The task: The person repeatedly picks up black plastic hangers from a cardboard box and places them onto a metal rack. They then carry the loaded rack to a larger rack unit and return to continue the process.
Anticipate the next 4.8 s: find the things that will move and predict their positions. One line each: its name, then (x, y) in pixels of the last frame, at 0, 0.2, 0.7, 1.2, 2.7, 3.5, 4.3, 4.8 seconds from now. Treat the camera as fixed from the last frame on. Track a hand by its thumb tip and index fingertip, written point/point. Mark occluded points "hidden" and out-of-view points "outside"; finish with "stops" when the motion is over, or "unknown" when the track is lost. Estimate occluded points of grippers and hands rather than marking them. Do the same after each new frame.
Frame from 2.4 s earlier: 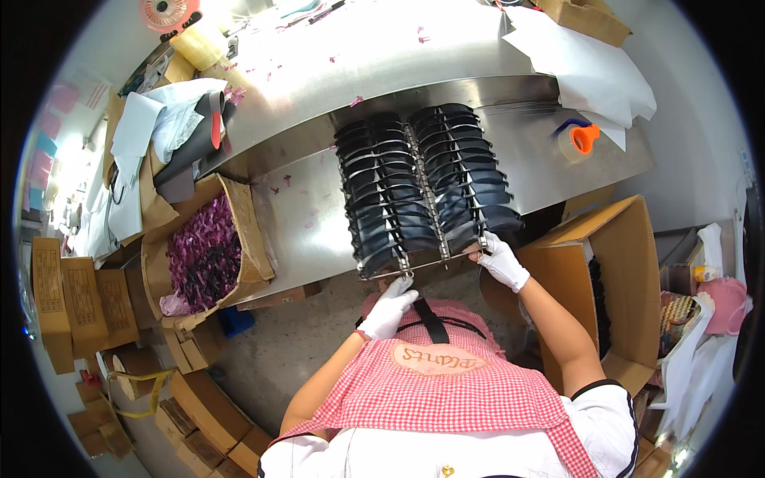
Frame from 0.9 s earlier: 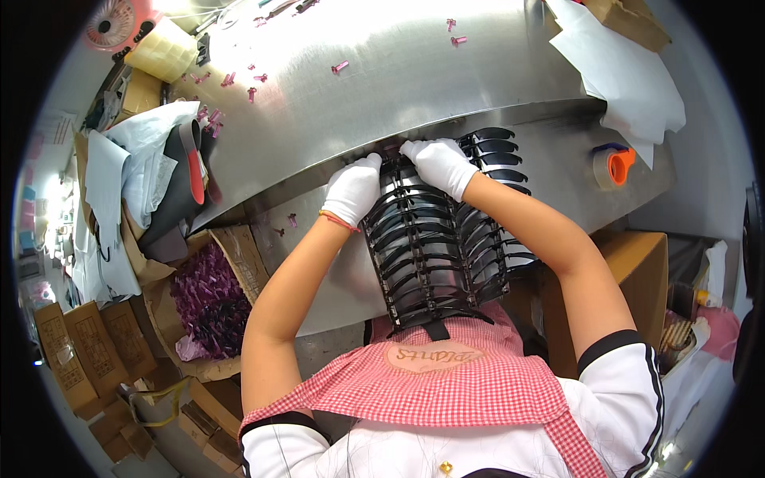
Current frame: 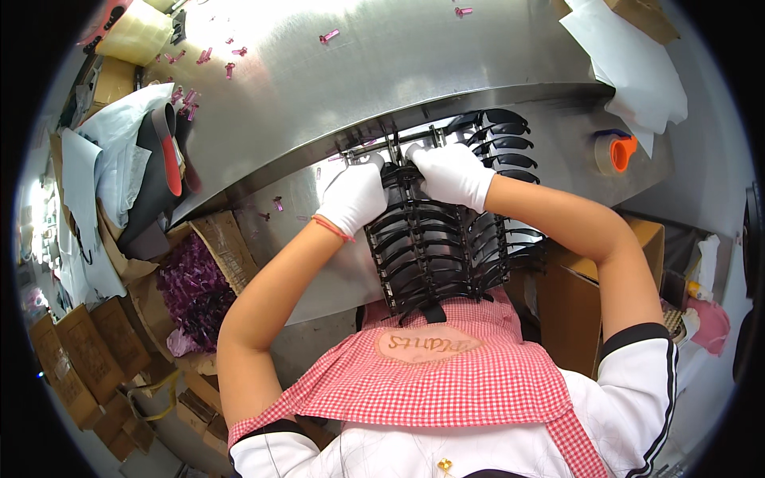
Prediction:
bunch of curved black plastic pieces: (402, 179) (388, 139) (408, 196) (404, 129) (569, 266) (577, 256) stops
bunch of curved black plastic pieces: (422, 263) (422, 263) (422, 263) (422, 263) (422, 263) (422, 263) (431, 263) (435, 252)
left hand: (379, 187)/(375, 170) (369, 152)/(366, 143) (397, 217)/(380, 191) (384, 142)/(392, 110) (582, 263)/(571, 248) (646, 235)/(651, 222) (409, 232)/(407, 224) (428, 269)/(412, 238)
right hand: (427, 176)/(417, 157) (411, 143)/(408, 131) (434, 204)/(416, 175) (423, 140)/(428, 112) (579, 291)/(584, 286) (637, 264)/(638, 253) (437, 223)/(436, 215) (450, 265)/(432, 231)

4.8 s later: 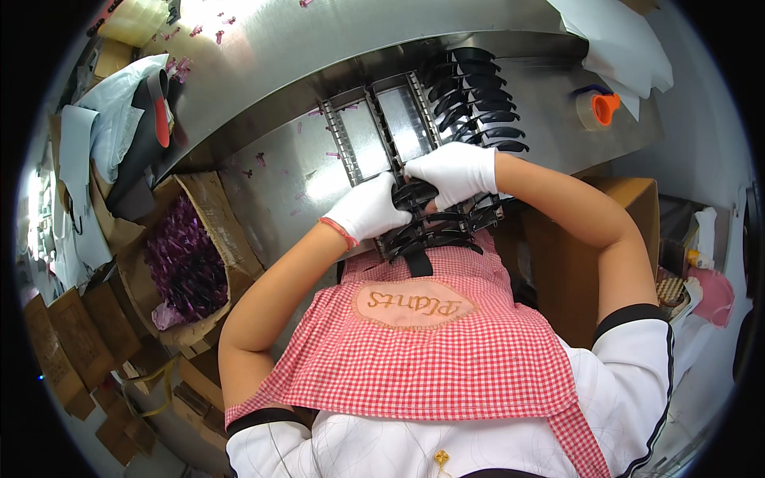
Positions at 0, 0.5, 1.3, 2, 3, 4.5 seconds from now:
bunch of curved black plastic pieces: (415, 196) (413, 201) (420, 227) (604, 191) (560, 188) hidden
left hand: (407, 212)/(391, 184) (392, 190)/(395, 177) (403, 213)/(406, 202) (637, 257)/(640, 231) (551, 198)/(547, 182) (447, 83)/(436, 59)
right hand: (431, 209)/(411, 175) (414, 177)/(414, 171) (424, 209)/(413, 194) (580, 243)/(617, 223) (554, 219)/(558, 212) (547, 132)/(543, 106)

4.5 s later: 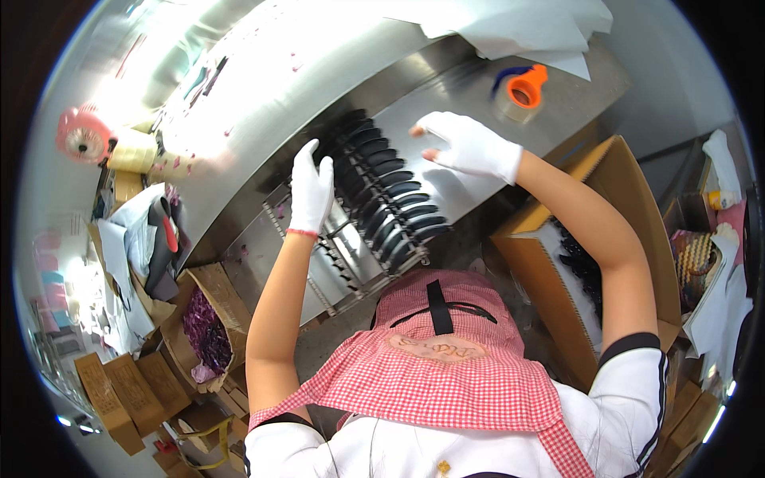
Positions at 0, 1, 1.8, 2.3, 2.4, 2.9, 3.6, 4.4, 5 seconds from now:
bunch of curved black plastic pieces: (365, 149) (359, 142) (365, 152) (348, 137) (348, 139) (369, 168) (325, 113) (623, 266) (583, 333)
left hand: (330, 157)/(319, 140) (331, 152)/(330, 150) (349, 170)/(346, 158) (334, 153)/(327, 137) (336, 155)/(332, 144) (362, 192)/(353, 176) (313, 131)/(302, 104) (612, 265)/(611, 268) (583, 341)/(575, 338)
right hand: (431, 155)/(421, 132) (371, 133)/(367, 123) (387, 159)/(384, 147) (359, 134)/(358, 121) (363, 143)/(365, 133) (393, 179)/(385, 161) (351, 111)/(345, 96) (567, 354)/(595, 334) (583, 378)/(585, 375)

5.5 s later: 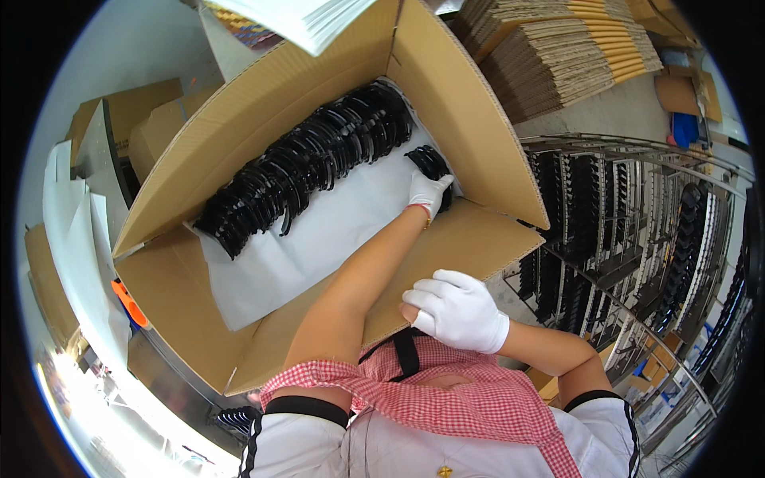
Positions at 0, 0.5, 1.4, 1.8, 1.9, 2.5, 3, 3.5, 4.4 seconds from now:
bunch of curved black plastic pieces: (237, 418) (241, 411) (247, 399) (251, 398) (250, 400) (249, 399) (227, 421) (264, 401) (215, 439)
left hand: (452, 179)/(431, 173) (298, 222)/(295, 200) (252, 407)/(255, 401) (257, 406)/(255, 405) (257, 407)/(253, 406) (260, 411)/(256, 401) (241, 423)/(228, 427) (271, 410)/(262, 407) (232, 451)/(212, 439)
right hand: (417, 314)/(410, 308) (411, 342)/(377, 334) (239, 396)/(238, 384) (245, 389)/(238, 385) (248, 394)/(235, 391) (252, 398)/(248, 384) (229, 412)/(218, 412) (263, 394)/(253, 393) (266, 443)/(224, 414)

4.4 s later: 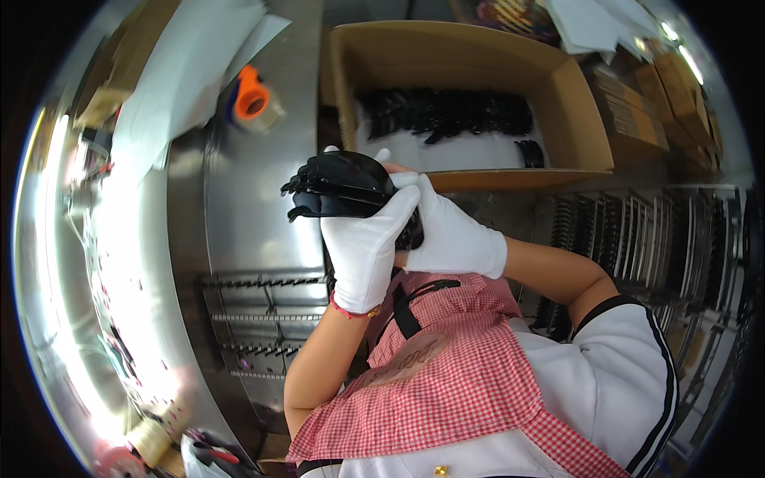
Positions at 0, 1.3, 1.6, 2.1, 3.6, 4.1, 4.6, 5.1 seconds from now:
metal holding rack: (265, 318) (265, 318) (265, 318) (265, 318) outside outside (162, 400) (162, 407)
bunch of curved black plastic pieces: (347, 189) (509, 165) (538, 138) hidden hidden hidden hidden hidden
left hand: (412, 183)/(386, 158) (520, 176)/(502, 171) (517, 118)/(508, 115) (382, 329)/(381, 319) outside outside (195, 412)/(202, 461) (190, 415)/(197, 460)
right hand: (390, 255)/(391, 169) (594, 201)/(596, 187) (581, 162)/(576, 148) (327, 327)/(302, 321) (253, 417)/(263, 419) (169, 425)/(159, 412) outside/(149, 476) outside

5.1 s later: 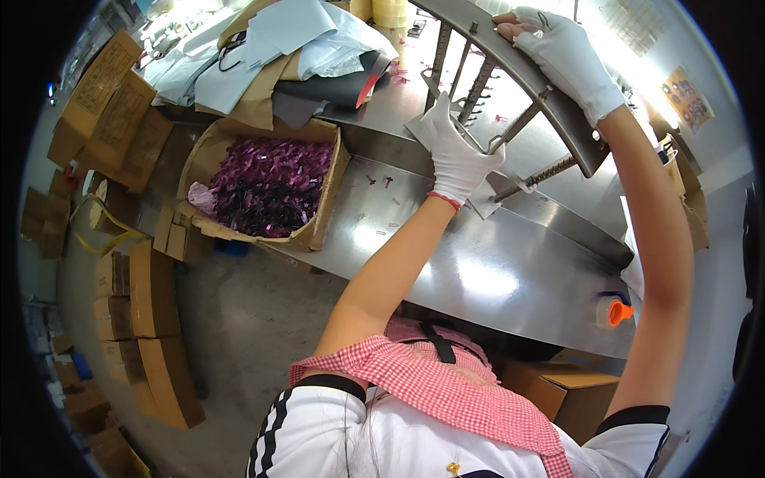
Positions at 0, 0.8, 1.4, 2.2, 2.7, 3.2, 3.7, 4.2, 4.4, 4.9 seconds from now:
metal holding rack: (508, 108) (266, 182) (487, 260) outside outside outside outside hidden hidden hidden
metal rack loaded with black pieces: hidden hidden hidden hidden hidden outside (314, 475) outside outside (482, 289)
left hand: (496, 143)/(442, 91) (236, 209)/(244, 155) (433, 253)/(480, 203) unknown
right hand: (504, 23)/(494, 12) (561, 192)/(557, 194) (567, 282)/(579, 268) outside outside outside outside outside outside (554, 339)/(542, 309)

